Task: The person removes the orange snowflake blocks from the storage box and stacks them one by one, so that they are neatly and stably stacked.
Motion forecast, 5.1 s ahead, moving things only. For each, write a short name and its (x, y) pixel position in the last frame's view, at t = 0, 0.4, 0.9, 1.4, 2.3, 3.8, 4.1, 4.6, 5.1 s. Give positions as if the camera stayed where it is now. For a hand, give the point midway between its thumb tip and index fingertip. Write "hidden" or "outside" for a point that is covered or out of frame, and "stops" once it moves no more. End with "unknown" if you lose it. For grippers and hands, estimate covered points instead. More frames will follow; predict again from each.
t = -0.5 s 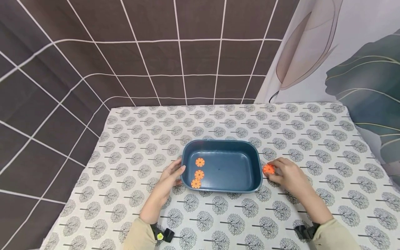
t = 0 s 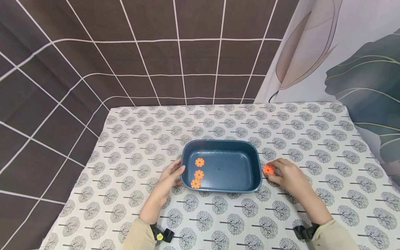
right hand: (270, 171) (271, 170) (269, 169) (266, 160) (234, 168) (200, 181) (198, 183) (196, 185) (195, 185)

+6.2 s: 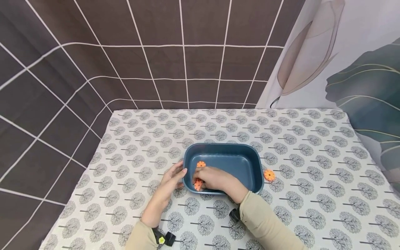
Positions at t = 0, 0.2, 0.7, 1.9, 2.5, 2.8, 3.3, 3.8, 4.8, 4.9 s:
orange snowflake block: (198, 185) (199, 184) (200, 183) (203, 180) (216, 178) (222, 179) (237, 177) (262, 174) (271, 173) (270, 173)
right hand: (199, 188) (200, 187) (201, 187) (205, 183) (216, 180) (221, 181) (237, 179) (261, 175) (275, 174) (274, 174)

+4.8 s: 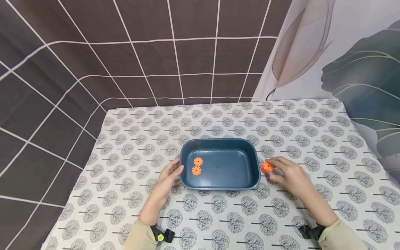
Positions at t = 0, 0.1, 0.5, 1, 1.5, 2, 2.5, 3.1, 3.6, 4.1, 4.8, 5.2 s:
right hand: (271, 168) (271, 168) (269, 169) (268, 169) (269, 167) (269, 166) (266, 158) (247, 154) (224, 163) (212, 167) (200, 171) (196, 173)

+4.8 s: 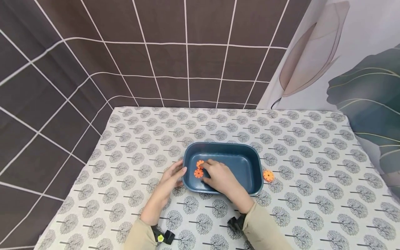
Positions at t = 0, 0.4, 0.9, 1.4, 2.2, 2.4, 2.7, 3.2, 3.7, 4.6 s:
orange snowflake block: (199, 173) (198, 173) (199, 174) (201, 175) (201, 175) (201, 176) (200, 177) (204, 172) (209, 171) (237, 168)
right hand: (202, 173) (199, 175) (198, 177) (198, 177) (201, 179) (200, 179) (201, 179) (203, 175) (209, 174) (239, 171)

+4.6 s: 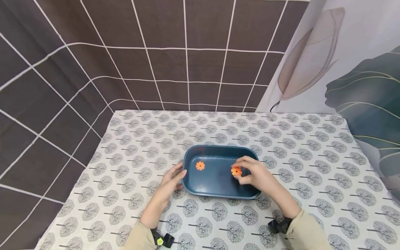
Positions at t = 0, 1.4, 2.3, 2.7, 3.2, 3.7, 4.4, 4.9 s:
orange snowflake block: (236, 171) (269, 176) stops
right hand: (238, 173) (271, 177) (271, 180) (269, 180) (270, 180) (272, 179) (263, 163) (241, 157)

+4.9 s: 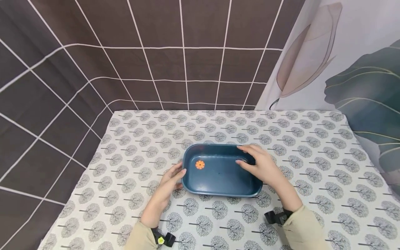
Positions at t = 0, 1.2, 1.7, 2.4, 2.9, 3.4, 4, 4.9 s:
orange snowflake block: (200, 165) (200, 165) (200, 164) (199, 165) (200, 165) (200, 165) (201, 166) (214, 170)
right hand: (240, 155) (203, 163) (199, 165) (200, 166) (201, 167) (201, 167) (201, 167) (216, 172)

